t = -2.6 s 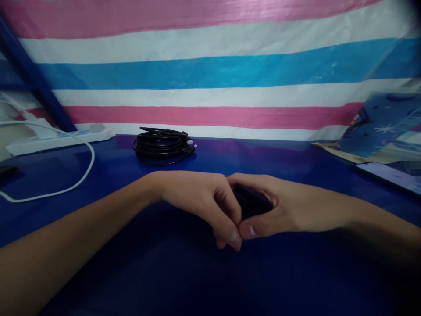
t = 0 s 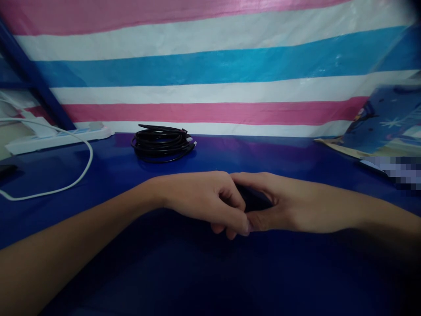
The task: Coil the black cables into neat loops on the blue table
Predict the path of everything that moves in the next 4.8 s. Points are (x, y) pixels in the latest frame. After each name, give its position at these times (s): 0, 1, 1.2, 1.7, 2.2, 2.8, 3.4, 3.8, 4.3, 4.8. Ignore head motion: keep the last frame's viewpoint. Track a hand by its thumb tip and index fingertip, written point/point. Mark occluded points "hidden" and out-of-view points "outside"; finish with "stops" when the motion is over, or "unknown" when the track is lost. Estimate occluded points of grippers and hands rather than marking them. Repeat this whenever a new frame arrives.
left hand: (255, 235)/(230, 239) (253, 216)/(234, 226) (253, 220)/(235, 226) (248, 245)/(230, 241) (257, 238)/(235, 243) (244, 221)/(240, 237) (261, 194)/(248, 213) (253, 203)/(246, 218) (241, 205)/(243, 218) (249, 206)/(248, 218)
right hand: (239, 224)/(206, 194) (232, 212)/(206, 168) (232, 214)/(206, 168) (236, 230)/(204, 175) (236, 232)/(204, 174) (235, 223)/(204, 173) (233, 192)/(212, 172) (232, 197)/(211, 178) (230, 200)/(210, 182) (228, 197)/(210, 184)

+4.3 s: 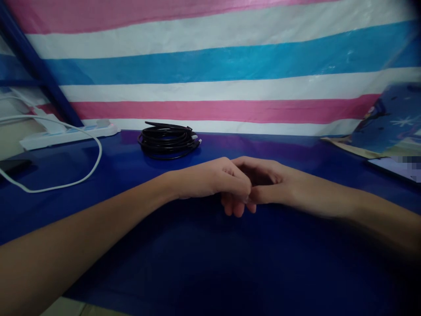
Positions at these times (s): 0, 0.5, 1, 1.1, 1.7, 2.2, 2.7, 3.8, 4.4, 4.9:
black HDMI cable: (168, 131) (168, 131) (168, 131) (168, 131) (168, 131) (168, 131) (168, 131) (131, 93) (124, 47) (273, 144)
left hand: (248, 201)/(250, 213) (256, 201)/(255, 213) (253, 207)/(255, 218) (251, 206)/(255, 218) (254, 215)/(255, 222) (253, 223)/(254, 222) (174, 117)/(196, 114) (126, 72)/(131, 82) outside/(85, 30) (225, 122)/(220, 143)
right hand: (237, 195)/(217, 178) (236, 192)/(217, 180) (237, 198)/(215, 177) (238, 200)/(214, 177) (240, 204)/(214, 175) (241, 208)/(214, 177) (240, 162)/(227, 150) (240, 175)/(225, 162) (236, 173)/(228, 147) (319, 97)/(314, 88)

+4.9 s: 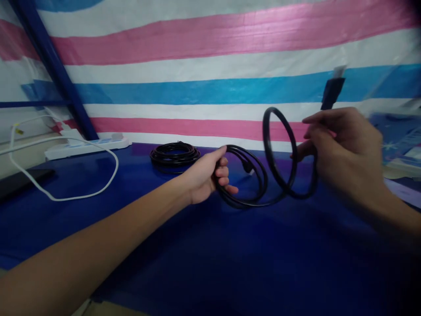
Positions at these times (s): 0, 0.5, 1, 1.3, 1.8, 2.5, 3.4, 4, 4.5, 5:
black HDMI cable: (270, 167) (253, 181) (250, 195) (247, 163) (258, 170) (252, 173) (254, 170) (264, 177) (242, 175) (256, 183)
left hand: (229, 145)/(225, 163) (229, 145)/(232, 137) (232, 159)/(218, 160) (223, 155)/(218, 147) (242, 165)/(242, 177) (252, 168)/(251, 162) (250, 158)/(246, 160) (313, 243)/(314, 226) (293, 191)/(290, 245) (307, 250)/(271, 231)
right hand: (304, 131)/(300, 123) (266, 156)/(260, 158) (252, 176)/(238, 149) (241, 198)/(229, 161) (249, 170)/(240, 166) (265, 147)/(265, 144) (261, 154)/(276, 175) (275, 144)/(283, 155) (250, 161)/(250, 160) (258, 174)/(249, 159)

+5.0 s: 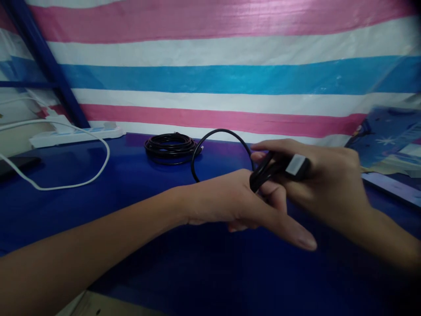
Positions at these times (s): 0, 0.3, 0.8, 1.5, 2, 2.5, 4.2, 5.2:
black HDMI cable: (258, 171) (264, 161) (280, 159) (258, 160) (256, 145) (263, 154) (313, 103) (270, 155)
left hand: (309, 242)/(271, 222) (302, 198)/(267, 192) (242, 146)/(235, 154) (274, 140)/(222, 164) (257, 128)/(207, 155) (267, 141)/(238, 173) (248, 184)/(253, 153) (262, 164)/(230, 175)
right hand: (258, 163)/(250, 147) (272, 152)/(273, 160) (290, 127)/(304, 138) (264, 144)/(277, 125) (261, 145)/(259, 133) (271, 136)/(269, 142) (363, 89)/(376, 151) (257, 158)/(281, 179)

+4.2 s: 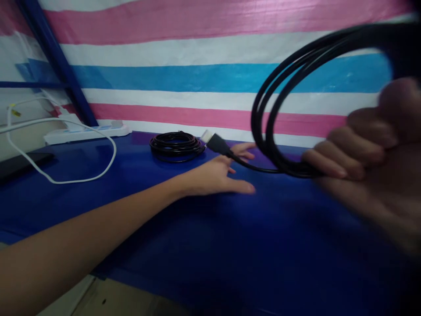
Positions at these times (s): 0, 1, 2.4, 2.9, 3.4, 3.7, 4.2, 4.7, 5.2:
black HDMI cable: (316, 101) (278, 156) (271, 116) (308, 109) (277, 151) (276, 152) (274, 153) (270, 152) (264, 151)
left hand: (249, 181)/(255, 151) (263, 162)/(231, 172) (209, 94)/(188, 127) (273, 104)/(265, 120) (256, 147)/(261, 132) (266, 144)/(269, 143) (273, 154)/(271, 149) (268, 141)/(270, 136) (217, 132)/(213, 129)
right hand: (366, 87)/(378, 150) (258, 155)/(282, 176) (331, 110)/(261, 130) (290, 131)/(291, 132) (279, 152)/(289, 143) (282, 144)/(288, 145) (279, 155)/(269, 147) unknown

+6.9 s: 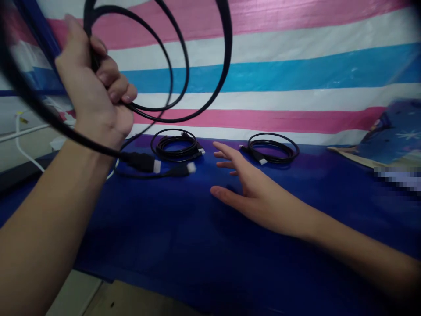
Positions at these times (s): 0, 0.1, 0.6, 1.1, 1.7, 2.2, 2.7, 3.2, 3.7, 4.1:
black HDMI cable: (155, 75) (161, 78) (231, 145) (243, 152) (248, 166) (255, 168) (279, 160) (285, 113) (278, 136) (264, 163)
left hand: (74, 16)/(121, 56) (98, 32)/(114, 70) (207, 106)/(208, 130) (216, 107)/(210, 132) (234, 135)/(226, 157) (240, 146)/(228, 162) (258, 134)/(262, 127) outside/(255, 56) (252, 101)/(257, 114) (249, 137)/(287, 91)
right hand: (215, 187)/(211, 143) (213, 189)/(210, 142) (266, 124)/(246, 134) (270, 131)/(267, 131) (304, 108)/(282, 116) unknown

